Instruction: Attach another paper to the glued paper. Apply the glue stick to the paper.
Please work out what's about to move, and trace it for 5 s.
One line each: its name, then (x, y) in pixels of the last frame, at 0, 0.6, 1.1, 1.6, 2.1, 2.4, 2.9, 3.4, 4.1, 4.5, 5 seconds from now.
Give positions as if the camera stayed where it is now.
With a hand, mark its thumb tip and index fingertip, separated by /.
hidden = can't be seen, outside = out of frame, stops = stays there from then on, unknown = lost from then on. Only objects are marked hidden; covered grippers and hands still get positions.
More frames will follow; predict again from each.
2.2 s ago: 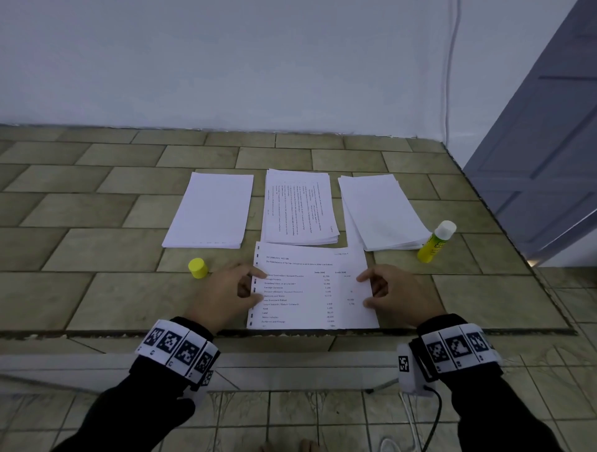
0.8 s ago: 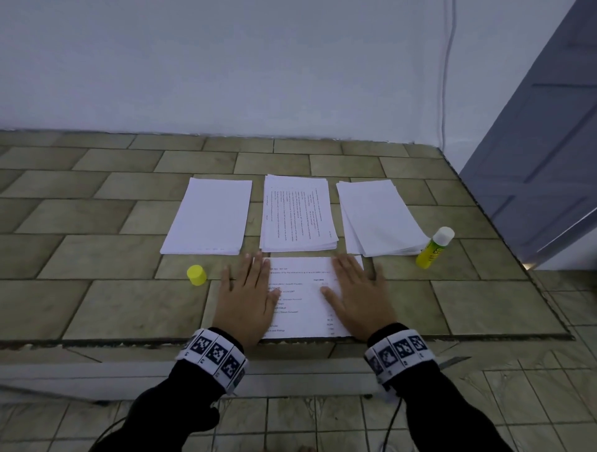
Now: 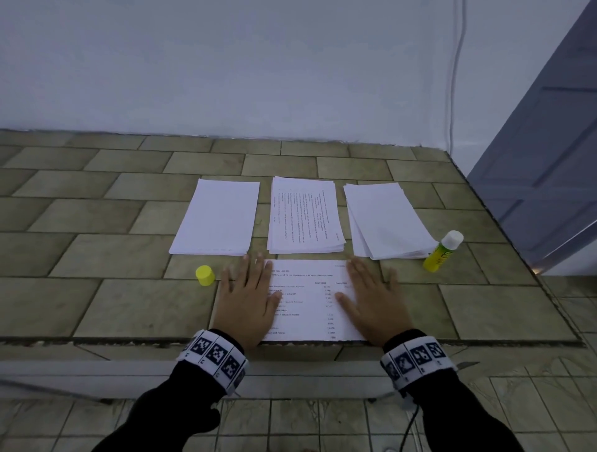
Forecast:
paper sheet with printed table: (313, 300) (313, 300) (313, 300) (314, 301) (333, 250) (332, 194) (305, 215) stops
blank hole-punched paper sheet: (218, 217) (218, 217) (218, 217) (218, 217) (218, 217) (218, 217) (218, 217) (218, 217) (221, 212) (224, 210) (334, 258)
left hand: (277, 291)/(267, 268) (277, 292)/(266, 270) (286, 291)/(268, 259) (290, 295)/(269, 260) (288, 291)/(268, 265) (288, 291)/(267, 266) (289, 293)/(268, 261) (290, 291)/(270, 268) (243, 241)/(221, 225) (236, 223)/(223, 218) (298, 289)/(302, 268)
right hand: (337, 291)/(348, 260) (342, 292)/(348, 259) (364, 267)/(360, 244) (351, 265)/(347, 252) (383, 211)/(376, 208) (372, 211)/(365, 205) (338, 238)/(337, 230) (345, 222)/(344, 219) (421, 249)/(440, 251) (426, 256)/(437, 247) (421, 264)/(430, 245)

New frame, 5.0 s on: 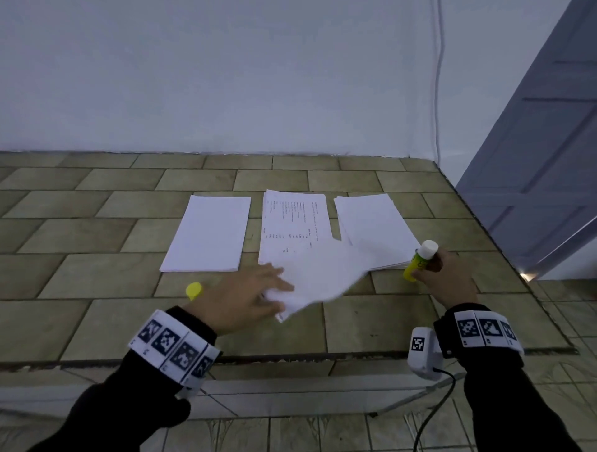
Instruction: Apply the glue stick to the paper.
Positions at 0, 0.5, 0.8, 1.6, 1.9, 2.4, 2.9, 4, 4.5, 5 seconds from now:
yellow glue stick: (421, 261) (373, 262) (324, 257) (304, 257) (363, 255) (278, 280) (325, 280) (296, 325) (383, 321) (280, 325)
blank hole-punched paper sheet: (322, 272) (318, 311) (314, 314) stops
left hand: (288, 304)/(292, 282) (273, 335)/(288, 297) (280, 311)/(260, 271) (279, 315)/(258, 273) (279, 316)/(257, 271) (280, 315)/(258, 271) (279, 315)/(257, 272) (268, 305)/(259, 273) stops
right hand: (412, 275)/(420, 255) (368, 269)/(374, 247) (316, 266)/(321, 247) (301, 266)/(310, 260) (355, 263)/(364, 258) (274, 290)/(282, 281) (318, 286)/(325, 285) (287, 327)/(289, 315) (374, 324)/(372, 315) (274, 330)/(277, 315)

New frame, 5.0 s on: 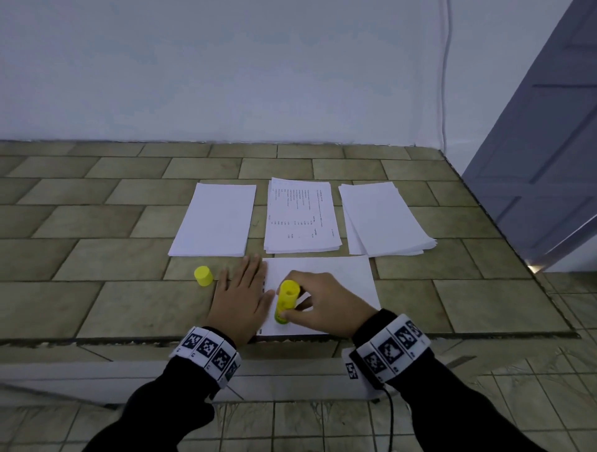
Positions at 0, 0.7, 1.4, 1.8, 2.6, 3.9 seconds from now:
yellow glue stick: (286, 301) (289, 246) (322, 288) (327, 246) (367, 293) (422, 243)
left hand: (273, 287)/(264, 258) (267, 288)/(264, 261) (288, 301)/(265, 257) (287, 302)/(264, 257) (279, 302)/(259, 257) (278, 300)/(258, 264)
right hand: (280, 310)/(282, 296) (285, 256)/(290, 246) (317, 302)/(318, 294) (324, 257)/(329, 252) (360, 305)/(353, 292) (414, 251)/(427, 239)

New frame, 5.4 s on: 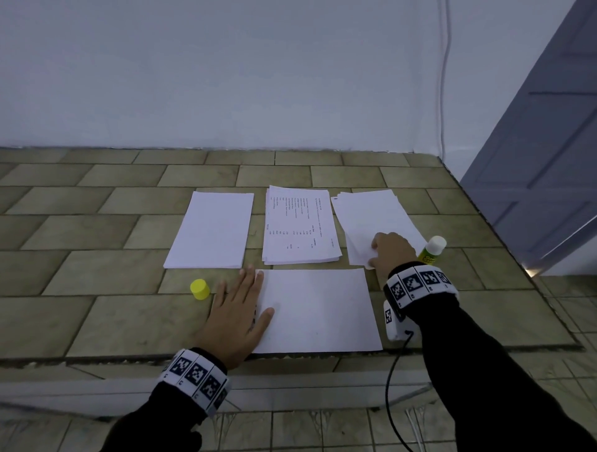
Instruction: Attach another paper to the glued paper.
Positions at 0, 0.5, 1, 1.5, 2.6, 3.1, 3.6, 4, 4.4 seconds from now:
blank hole-punched paper sheet: (379, 225) (341, 236) (314, 287) (315, 291) (314, 307) stops
left hand: (269, 308)/(259, 270) (252, 288)/(258, 267) (255, 275)/(261, 268) (266, 294)/(269, 279) (261, 313)/(265, 301) (261, 317)/(265, 303) (262, 319)/(264, 306) (263, 320)/(262, 292) (274, 306)/(266, 285)
right hand: (371, 258)/(377, 245) (352, 256)/(354, 245) (353, 308)/(348, 294) (375, 304)/(370, 287) (368, 321)/(362, 305) (368, 321)/(362, 304) (368, 322)/(361, 305) (368, 322)/(359, 305) (330, 304)/(328, 278)

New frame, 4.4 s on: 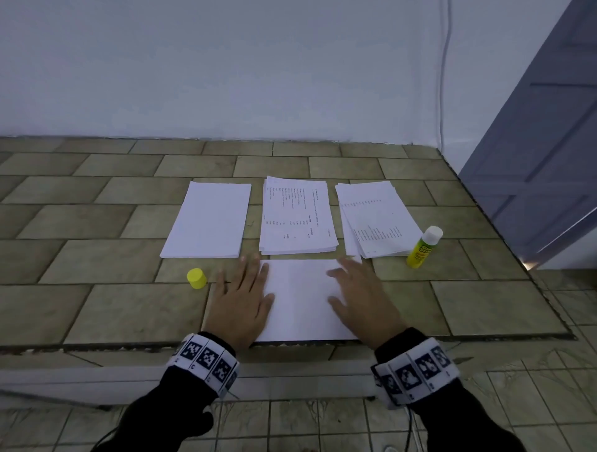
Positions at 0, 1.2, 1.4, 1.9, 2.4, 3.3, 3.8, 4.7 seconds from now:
blank hole-punched paper sheet: (309, 300) (309, 300) (309, 300) (309, 300) (309, 300) (312, 295) (307, 216) (297, 214)
left hand: (270, 295)/(263, 275) (269, 295)/(263, 273) (269, 295)/(263, 272) (269, 295)/(264, 273) (269, 295)/(263, 272) (275, 290)/(260, 266) (278, 291)/(262, 264) (279, 283)/(274, 261)
right hand: (326, 293)/(324, 268) (293, 301)/(298, 268) (338, 292)/(347, 261) (276, 303)/(282, 271) (338, 289)/(346, 258) (357, 245)/(350, 250) (345, 223)/(342, 220) (335, 216)/(340, 208)

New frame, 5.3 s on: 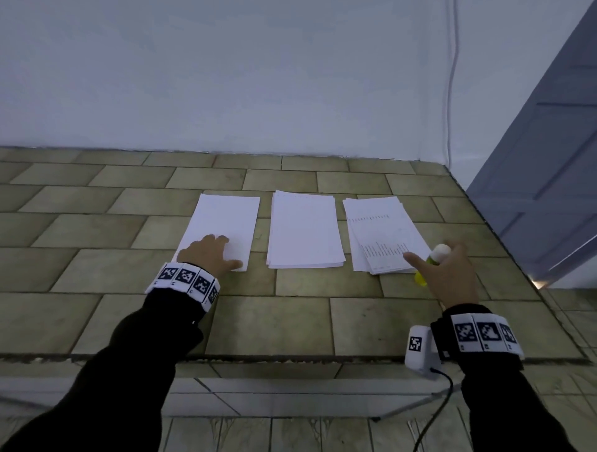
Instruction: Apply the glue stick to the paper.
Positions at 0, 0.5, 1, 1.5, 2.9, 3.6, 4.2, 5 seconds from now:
yellow glue stick: (432, 264) (425, 265) (424, 265) (419, 267) (272, 263) (371, 262) (262, 293) (346, 293)
blank hole-punched paper sheet: (221, 226) (221, 228) (218, 201) (321, 295) (310, 318) stops
left hand: (241, 260)/(224, 239) (244, 261)/(228, 240) (219, 208)/(206, 207) (289, 335)/(300, 307) (280, 324)/(266, 278) (280, 322)/(265, 284) (287, 330)/(274, 293) (262, 307)/(265, 280)
right hand: (405, 254)/(441, 247) (419, 269)/(428, 264) (415, 268)/(426, 262) (412, 276)/(421, 262) (269, 270)/(275, 259) (363, 267)/(371, 262) (258, 300)/(260, 291) (336, 297)/(346, 298)

